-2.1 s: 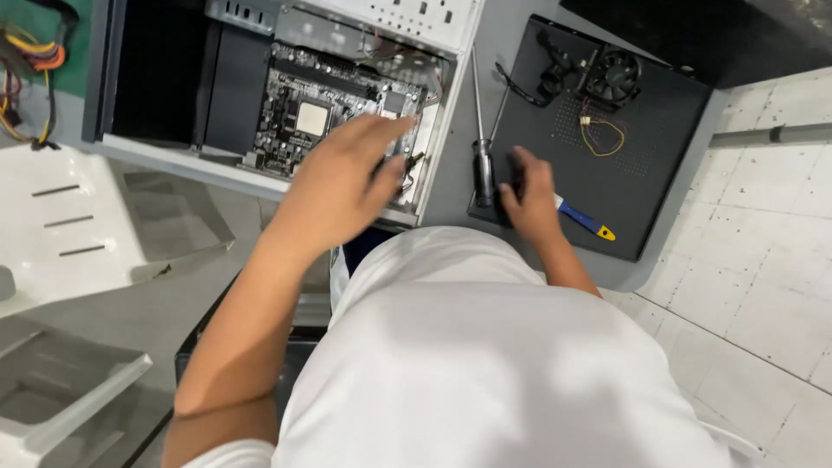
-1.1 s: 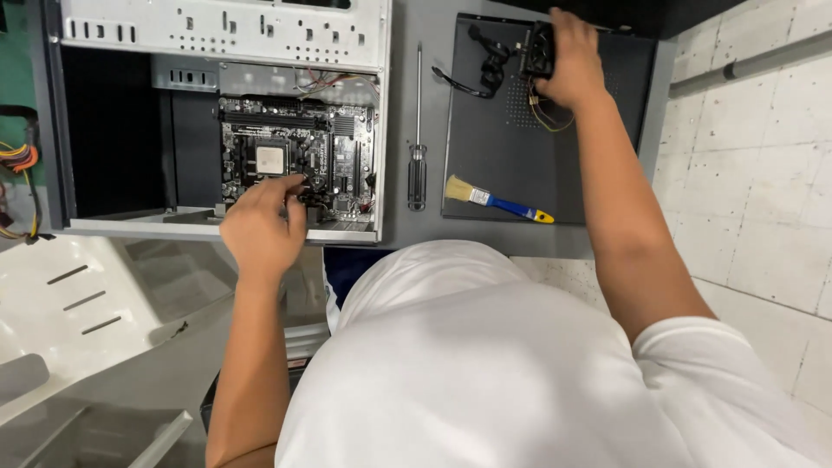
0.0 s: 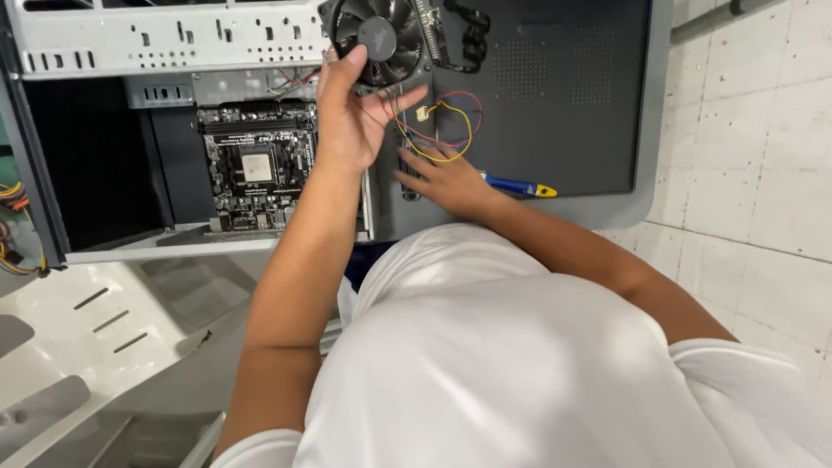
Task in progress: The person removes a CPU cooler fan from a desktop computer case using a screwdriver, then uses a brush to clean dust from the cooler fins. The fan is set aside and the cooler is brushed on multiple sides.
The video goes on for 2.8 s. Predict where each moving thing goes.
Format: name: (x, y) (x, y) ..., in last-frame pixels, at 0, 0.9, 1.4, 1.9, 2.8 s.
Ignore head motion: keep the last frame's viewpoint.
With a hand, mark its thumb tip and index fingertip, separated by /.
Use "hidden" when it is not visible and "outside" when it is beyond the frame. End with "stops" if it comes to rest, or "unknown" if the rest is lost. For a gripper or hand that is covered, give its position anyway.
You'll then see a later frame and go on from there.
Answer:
CPU cooler with black fan: (381, 39) (477, 100) (480, 105) (515, 121) (504, 145)
long screwdriver with clear and black handle: (407, 162) (772, 191) (705, 179) (693, 217) (675, 227)
left hand: (362, 55)/(357, 47) (464, 102)/(454, 63) (481, 115)/(463, 73) (511, 142)/(488, 85) (501, 149)/(483, 115)
right hand: (420, 179)/(396, 173) outside (760, 230)/outside (783, 252)/(732, 259) (688, 293)/(782, 213)

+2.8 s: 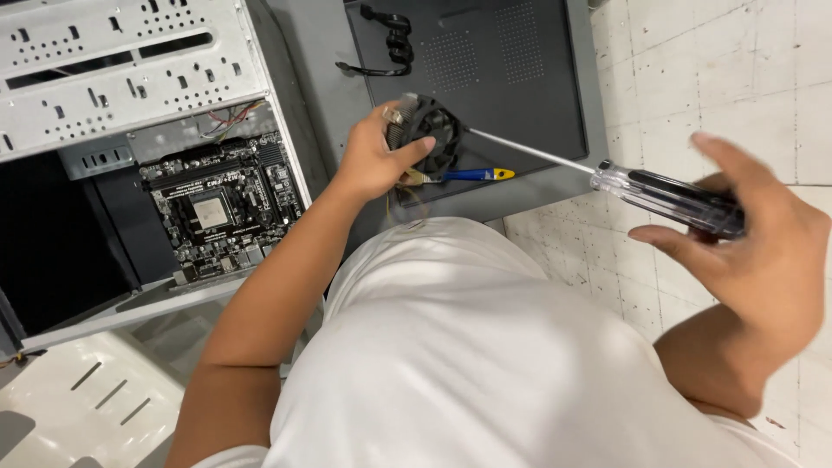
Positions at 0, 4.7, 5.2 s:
left hand: (430, 138)/(410, 109) (403, 113)/(411, 129) (405, 114)/(411, 130)

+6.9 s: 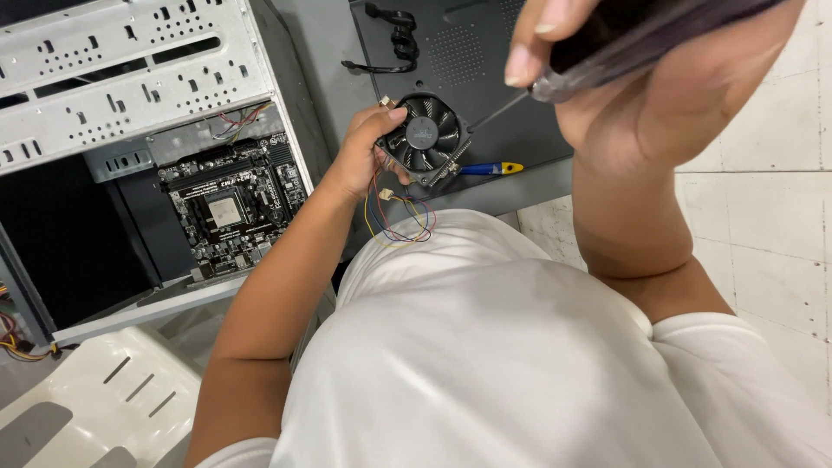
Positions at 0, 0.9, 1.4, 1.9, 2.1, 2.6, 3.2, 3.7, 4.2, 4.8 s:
CPU cooler with black fan: (422, 135) (417, 126) (413, 116) (421, 106) (416, 100) (412, 99) (375, 85) (399, 112) (400, 113) (422, 126)
long screwdriver with clear and black handle: (553, 86) (628, 128) (642, 136) (675, 152) (629, 159) (581, 173) (545, 174) (528, 217) (545, 182) (545, 163)
left hand: (403, 114)/(419, 128) (417, 120)/(412, 120) (406, 111)/(403, 112) (407, 110)/(401, 90) (407, 106)/(400, 80) (403, 101)/(390, 72) (375, 90)/(367, 97) (400, 103)/(388, 111) (393, 100)/(389, 107) (408, 106)/(407, 115)

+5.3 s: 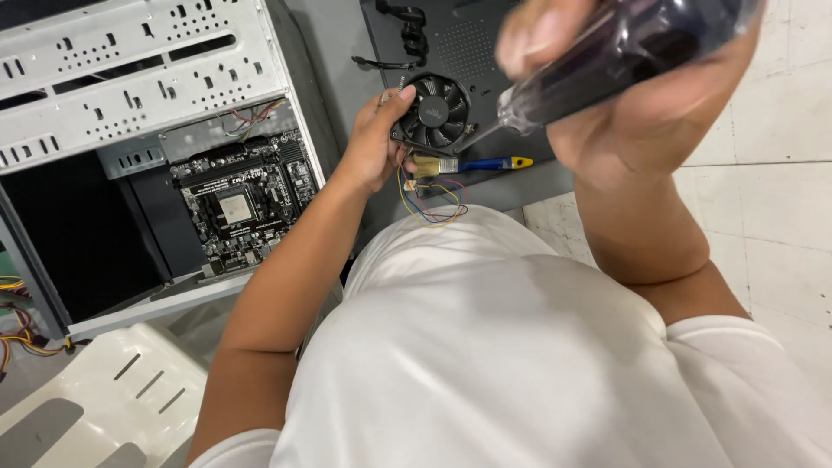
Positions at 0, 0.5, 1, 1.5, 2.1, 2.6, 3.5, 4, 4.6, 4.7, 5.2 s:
CPU cooler with black fan: (432, 113) (438, 127) (441, 129) (439, 134) (446, 138) (446, 138) (443, 139) (442, 136) stops
long screwdriver with clear and black handle: (524, 108) (522, 111) (530, 126) (519, 141) (570, 147) (575, 141) (562, 161) (549, 142) (544, 143) (556, 134) (564, 133)
left hand: (409, 90)/(415, 103) (418, 94)/(426, 112) (421, 98)/(432, 116) (427, 101)/(436, 126) (430, 104)/(438, 123) (430, 104)/(438, 124) (427, 104)/(437, 121) (425, 102)/(435, 120) (426, 105)/(432, 118) (425, 105)/(432, 120) (419, 101)/(426, 118)
right hand: (690, 76)/(554, 49) (684, 37)/(502, 62) (596, 159)/(565, 33) (662, 143)/(500, 57) (761, 200)/(642, 64) (770, 184)/(642, 55) (610, 224)/(646, 70) (647, 175)/(600, 60) (676, 121)/(527, 111) (699, 196)/(610, 68) (680, 225)/(638, 43)

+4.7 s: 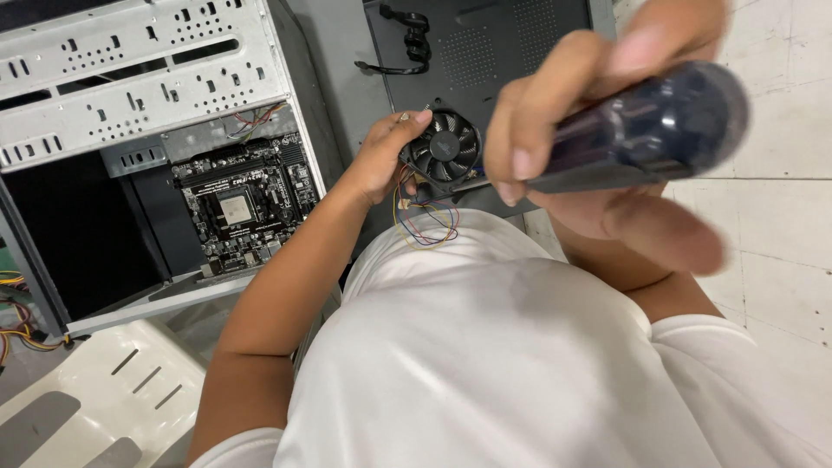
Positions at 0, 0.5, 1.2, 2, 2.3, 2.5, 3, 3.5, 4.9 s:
CPU cooler with black fan: (442, 147) (439, 143) (438, 140) (435, 129) (433, 129) (433, 118) (496, 96) (497, 91) (440, 83)
long screwdriver with clear and black handle: (553, 159) (561, 158) (548, 168) (572, 155) (583, 144) (575, 139) (634, 166) (608, 137) (548, 127)
left hand: (428, 114)/(435, 128) (422, 110)/(429, 126) (420, 106)/(429, 121) (414, 98)/(423, 117) (418, 104)/(419, 107) (446, 123)/(416, 84) (496, 130)/(508, 81) (495, 126)/(507, 79) (417, 89)/(407, 46)
right hand: (691, 226)/(607, 98) (672, 253)/(634, 77) (678, 245)/(632, 71) (759, 191)/(689, 59) (777, 171)/(710, 66) (674, 129)/(636, 69) (710, 140)/(683, 109) (582, 108)/(597, 115) (502, 122)/(516, 105)

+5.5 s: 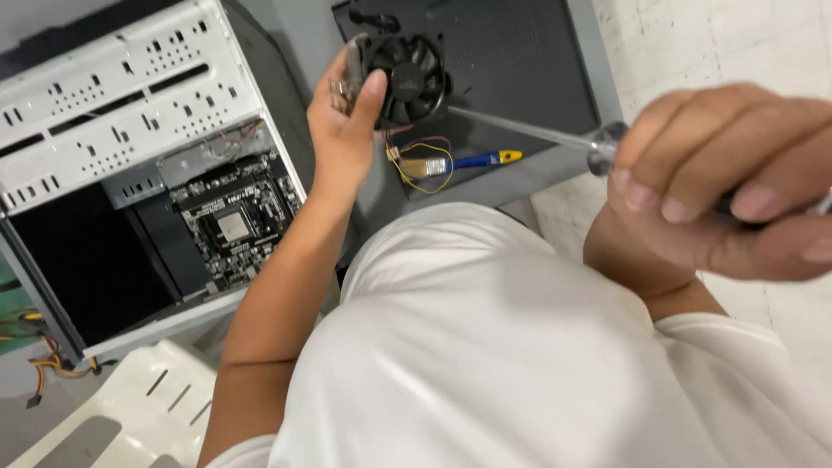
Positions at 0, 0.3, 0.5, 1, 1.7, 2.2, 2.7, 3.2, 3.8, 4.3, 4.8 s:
CPU cooler with black fan: (402, 81) (398, 79) (400, 81) (364, 84) (358, 83) (354, 82) (386, 91) (366, 95) (365, 93) (388, 123) (418, 154)
long screwdriver with clear and black handle: (607, 148) (579, 148) (575, 151) (519, 91) (562, 107) (573, 105) (553, 116) (537, 101) (538, 133) (552, 118) (562, 127)
left hand: (376, 74)/(365, 36) (373, 79)/(359, 45) (374, 80)/(357, 46) (362, 82)/(333, 55) (345, 77)/(331, 65) (339, 76)/(320, 63) (384, 108)/(357, 58) (379, 112)/(342, 60) (379, 113)/(338, 57) (390, 128)/(367, 88) (416, 149)/(418, 119)
right hand: outside/(749, 202) (799, 232)/(712, 191) (794, 226)/(700, 188) (568, 53)/(560, 59) (627, 89)/(593, 96) (634, 94)/(614, 96) (656, 146)/(635, 105) (575, 113)/(632, 81) (572, 150)/(596, 139) (611, 108)/(649, 100) (672, 166)/(759, 89)

